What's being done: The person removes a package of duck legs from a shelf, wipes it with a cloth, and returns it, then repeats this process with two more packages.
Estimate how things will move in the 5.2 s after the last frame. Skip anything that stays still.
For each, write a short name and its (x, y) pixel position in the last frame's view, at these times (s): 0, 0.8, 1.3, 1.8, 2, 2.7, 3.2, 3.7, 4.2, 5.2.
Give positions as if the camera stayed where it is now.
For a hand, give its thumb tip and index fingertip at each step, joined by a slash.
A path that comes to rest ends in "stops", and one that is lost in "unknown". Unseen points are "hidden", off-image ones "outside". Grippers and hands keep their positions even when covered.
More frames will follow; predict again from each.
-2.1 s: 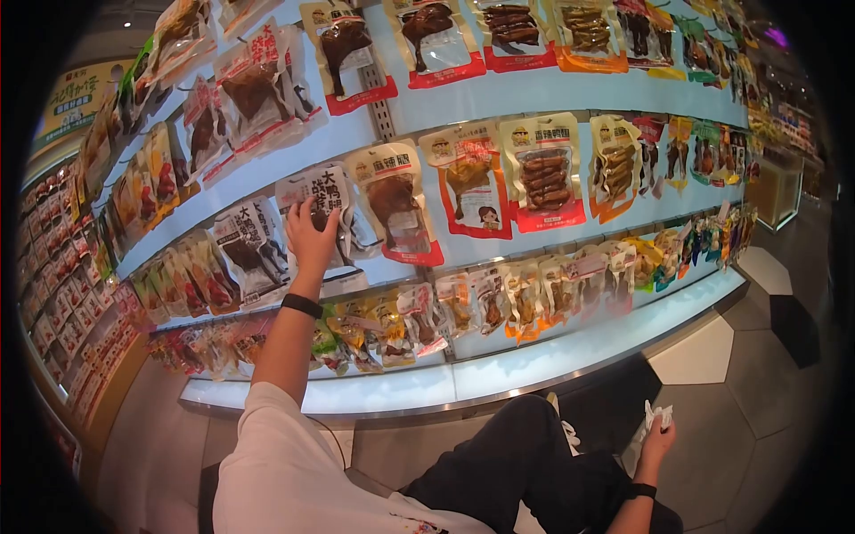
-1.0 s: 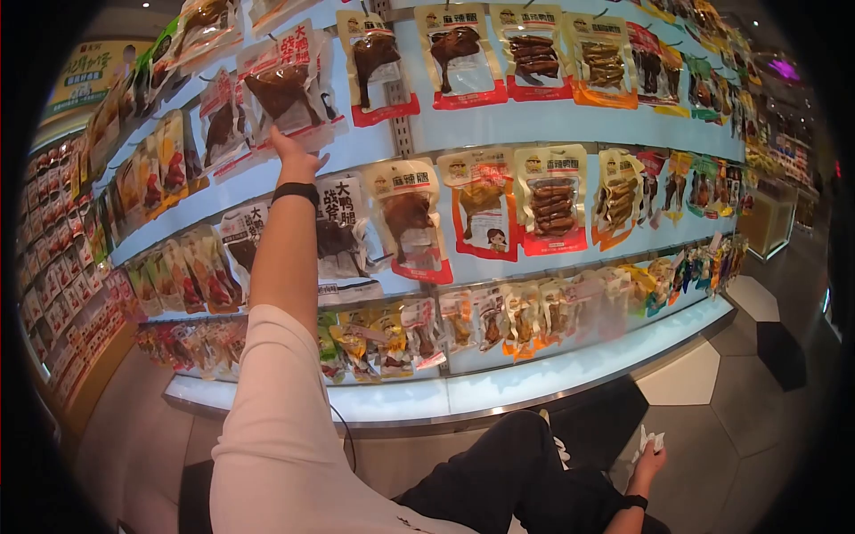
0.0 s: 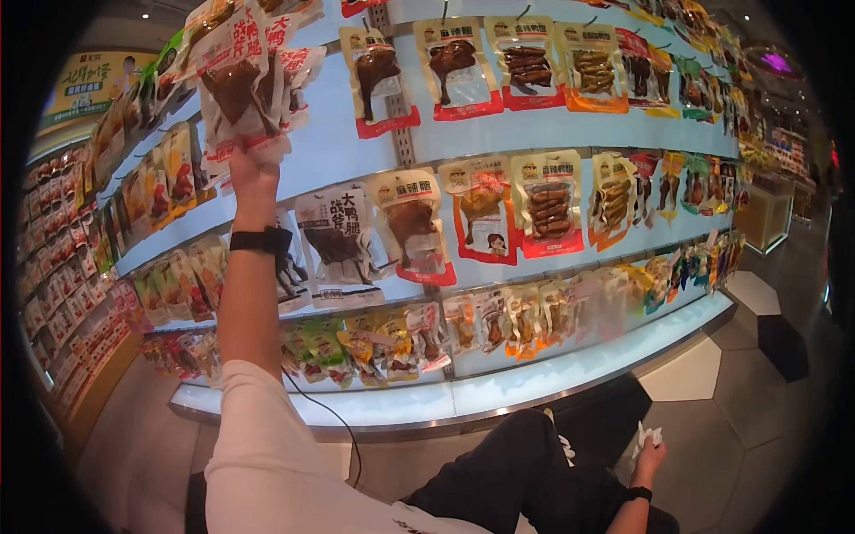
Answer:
white wiping cloth: (648, 437) (645, 437) (643, 437) (645, 438) (643, 438) (635, 439) (628, 440) (626, 437) (640, 420) (671, 417)
red and white duck leg package: (236, 83) (204, 45) (508, 278) (626, 354) (608, 364) (525, 376) (486, 389) (469, 399) (593, 383) (650, 406)
bunch of duck leg packages: (254, 88) (186, 51) (502, 306) (612, 353) (599, 364) (524, 383) (497, 398) (517, 390) stops
left hand: (238, 136)/(251, 127) (209, 117)/(204, 94) (419, 251)/(430, 252) (590, 331)/(595, 328) (577, 350)/(579, 347) (495, 383)/(497, 380) (442, 392)/(445, 391) (421, 405)/(432, 401) (542, 398)/(547, 376) (637, 410)/(642, 408)
right hand: (650, 437)/(649, 436) (647, 436)/(646, 434) (647, 434)/(647, 434) (648, 434)/(648, 435) (645, 436)/(645, 437) (637, 437)/(636, 438) (631, 436)/(631, 438) (628, 432)/(629, 432) (639, 424)/(641, 416) (666, 420)/(674, 411)

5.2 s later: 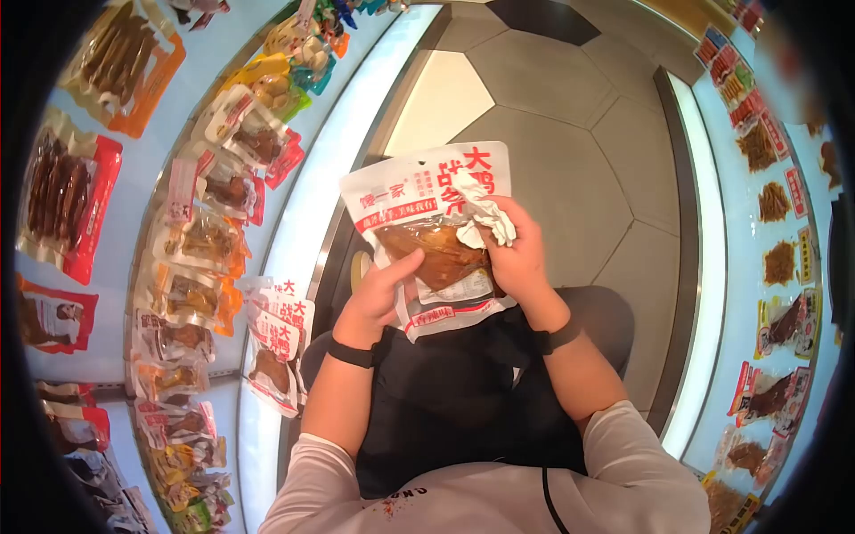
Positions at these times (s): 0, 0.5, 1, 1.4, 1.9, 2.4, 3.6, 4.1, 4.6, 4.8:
white wiping cloth: (481, 214) (465, 226) (411, 235) (389, 259) (434, 227) (466, 215) (390, 297) (360, 359) (387, 308) (373, 330)
red and white duck leg package: (430, 240) (417, 229) (411, 232) (400, 220) (389, 219) (378, 218) (341, 294) stops
left hand: (416, 249)/(421, 230) (377, 227)/(401, 208) (353, 220)/(397, 196) (340, 223)/(381, 199) unknown
right hand: (478, 225)/(478, 202) (459, 232)/(461, 197) (442, 258)/(418, 226) (416, 282)/(390, 264) (451, 251)/(430, 228) (476, 237)/(467, 208) (412, 307)/(395, 291) (387, 357)/(367, 351) (414, 312)/(394, 301) (401, 334)/(378, 326)

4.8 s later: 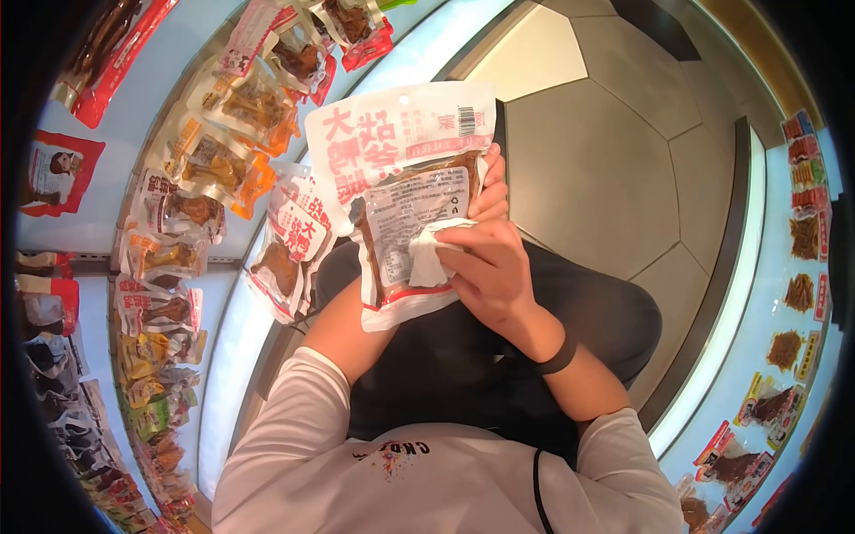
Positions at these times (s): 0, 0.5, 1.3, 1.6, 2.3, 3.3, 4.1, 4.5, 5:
white wiping cloth: (433, 252) (441, 241) (440, 250) (459, 227) (464, 225) (433, 250) (459, 221) (468, 217) (469, 213)
red and white duck leg package: (407, 200) (416, 202) (419, 203) (421, 202) (421, 202) (433, 208) (422, 204) stops
left hand: (467, 155)/(498, 174) (463, 148)/(500, 166) (491, 156)/(493, 187) (482, 155)/(502, 173) (480, 156)/(508, 167) (486, 164)/(529, 171) (496, 165)/(498, 191) (483, 155)/(500, 179) (471, 158)/(499, 178)
right hand: (460, 266)/(444, 249) (469, 256)/(454, 241) (463, 264)/(452, 250) (479, 246)/(471, 232) (487, 242)/(477, 227) (462, 266)/(450, 254) (486, 243)/(478, 227) (488, 236)/(481, 218) (484, 242)/(482, 218)

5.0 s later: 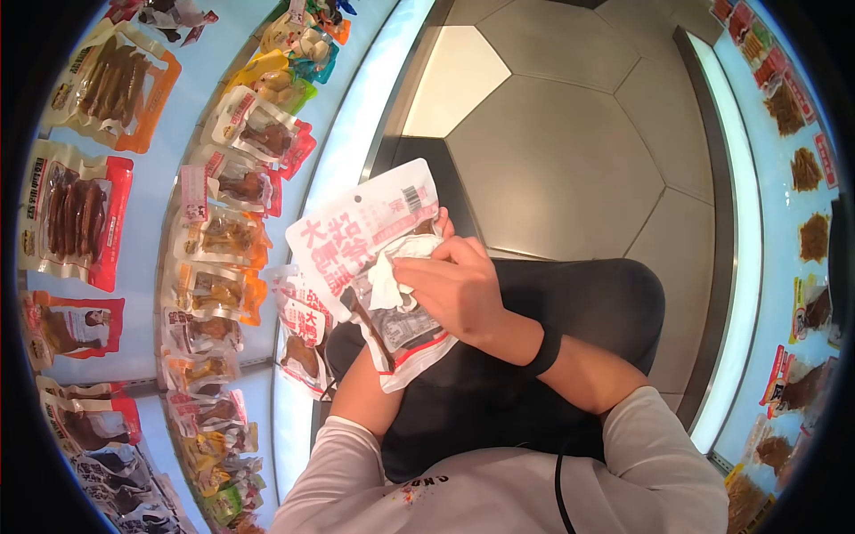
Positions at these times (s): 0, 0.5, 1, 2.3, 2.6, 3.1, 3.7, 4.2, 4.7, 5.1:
white wiping cloth: (394, 272) (372, 323) hidden (468, 282) (472, 269) (466, 269) (466, 271) (465, 274) (512, 263) (624, 286)
red and white duck leg package: (378, 270) (411, 256) (439, 252) hidden hidden hidden hidden hidden hidden hidden
left hand: (403, 216)/(433, 223) (416, 230)/(463, 240) (399, 199)/(428, 211) unknown
right hand: (419, 290)/(404, 273) (403, 331)/(391, 320) (453, 236)/(446, 221) (459, 255)/(463, 265) (465, 256)/(465, 252) (461, 254)/(455, 260) (459, 258)/(451, 263) (460, 263)/(453, 268) (509, 258)/(503, 248) (621, 274)/(619, 280)

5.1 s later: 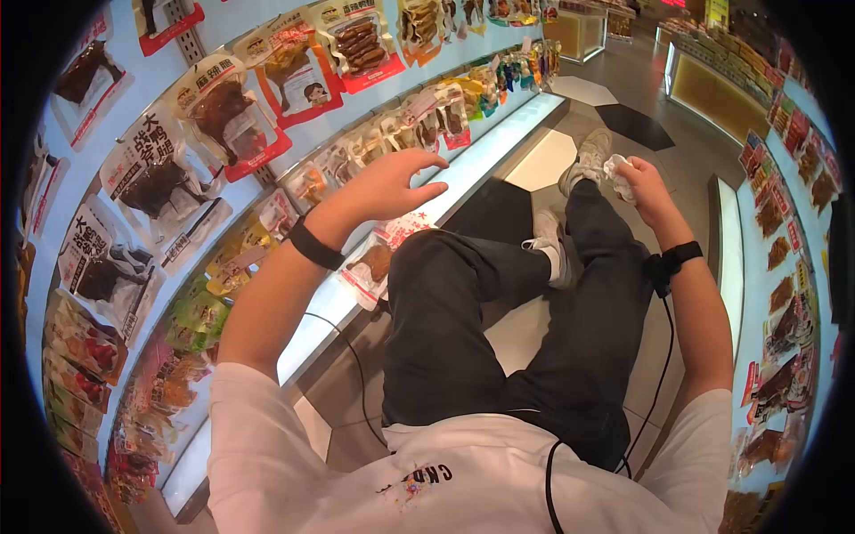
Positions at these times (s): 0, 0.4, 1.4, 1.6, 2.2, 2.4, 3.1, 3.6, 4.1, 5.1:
white wiping cloth: (619, 175) (597, 227) (581, 244) (578, 242) (497, 219) (465, 279) (498, 271) (471, 294) (480, 279) (520, 269)
red and white duck leg package: (377, 262) (394, 245) (372, 274) (382, 284) (458, 257) (495, 264) (483, 307) (481, 309) (484, 315) (465, 305)
left hand: (440, 186)/(441, 167) (405, 241)/(382, 220) (379, 259)/(355, 250) (374, 259)/(372, 261) (410, 217)/(440, 205) (454, 233)/(484, 230) (447, 269)/(472, 265) (446, 275)/(471, 274) (438, 279)/(462, 277) (397, 263)/(424, 247)
right hand: (617, 167)/(617, 173) (596, 217)/(597, 222) (580, 232)/(576, 235) (577, 229)/(573, 234) (498, 230)/(498, 220) (483, 292)/(478, 284) (500, 279)/(494, 266) (481, 304)/(474, 297) (488, 289)/(484, 282) (512, 265)/(513, 257)

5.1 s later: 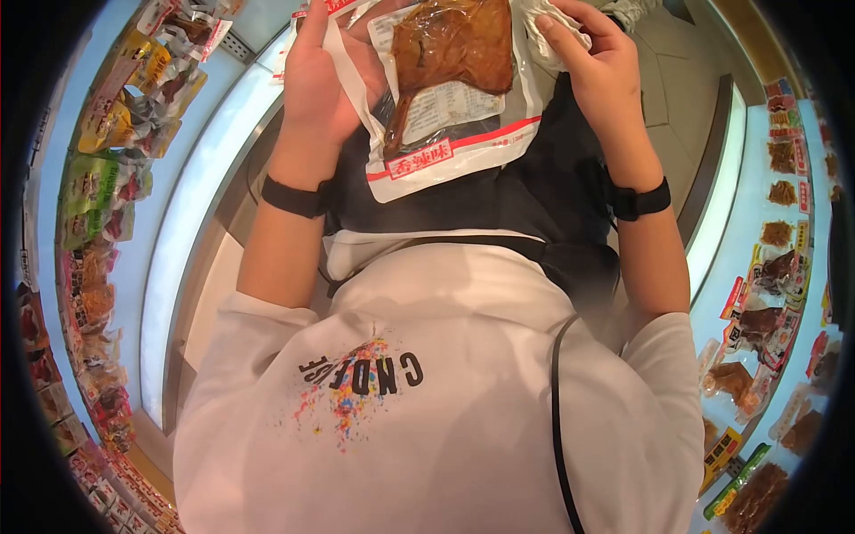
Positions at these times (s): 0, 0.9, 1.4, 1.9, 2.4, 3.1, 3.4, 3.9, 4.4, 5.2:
white wiping cloth: (550, 32) (497, 25) (437, 55) (459, 26) (528, 29) (438, 71) (469, 35) (488, 43) (485, 48) (435, 71)
red and white duck leg package: (441, 73) (425, 65) (422, 53) (420, 69) (424, 64) stops
left hand: outside (377, 18)/(398, 22) (388, 17)/(401, 22) (382, 26)/(396, 33) (392, 17)/(405, 25) (392, 16)/(401, 23) (396, 13)/(409, 24) (395, 13)/(407, 24) (396, 12)/(410, 24) (397, 10)/(402, 21)
right hand: (541, 20)/(538, 12) (496, 26)/(495, 14) (463, 58)/(447, 41) (463, 42)/(453, 21) (518, 12)/(514, 16) (463, 84)/(450, 69) (471, 45)/(470, 32) (483, 30)/(477, 40) (480, 35)/(474, 42) (451, 85)/(441, 70)

